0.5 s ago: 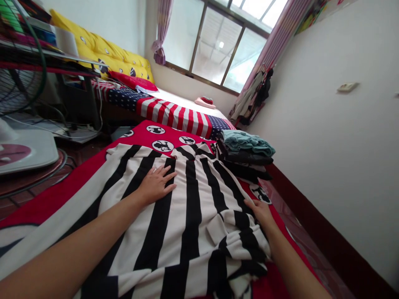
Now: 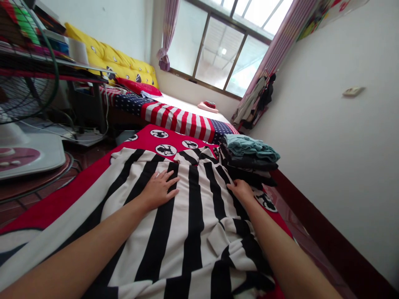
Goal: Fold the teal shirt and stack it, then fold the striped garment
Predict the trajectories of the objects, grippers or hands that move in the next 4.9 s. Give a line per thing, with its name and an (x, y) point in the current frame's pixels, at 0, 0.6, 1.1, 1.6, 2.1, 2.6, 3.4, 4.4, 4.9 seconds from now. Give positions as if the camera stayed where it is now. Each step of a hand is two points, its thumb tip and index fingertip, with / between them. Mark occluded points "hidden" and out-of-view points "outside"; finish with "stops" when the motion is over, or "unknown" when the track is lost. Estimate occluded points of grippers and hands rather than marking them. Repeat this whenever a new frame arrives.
black and white striped garment: (181, 220) (177, 220) (177, 215) (176, 221) (170, 220) (171, 219) (174, 215) (173, 223) (166, 228)
left hand: (178, 190)/(180, 179) (178, 187)/(178, 177) (164, 171)/(165, 163) (159, 162)/(158, 155) (102, 197)/(97, 184) (75, 198)/(79, 196) (128, 154)/(123, 150) (158, 188)/(160, 174) (89, 270)/(114, 241)
right hand: (230, 183)/(233, 185) (201, 186)/(200, 177) (206, 183)/(206, 178) (204, 184)/(204, 179) (204, 184)/(204, 179) (205, 184)/(204, 179) (205, 183)/(205, 179) (205, 184)/(204, 178) (251, 227)/(246, 219)

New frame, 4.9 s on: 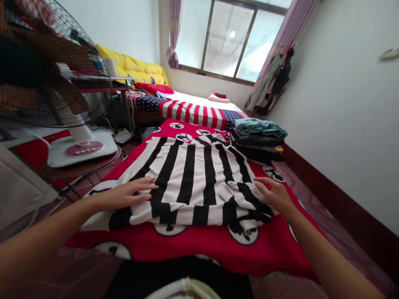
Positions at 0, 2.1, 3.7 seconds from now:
black and white striped garment: (190, 183) (200, 169) (197, 172)
left hand: (151, 197)/(160, 188) (143, 153)/(148, 152) unknown
right hand: (254, 184)/(251, 181) (270, 142)/(274, 140) (268, 190)/(265, 193)

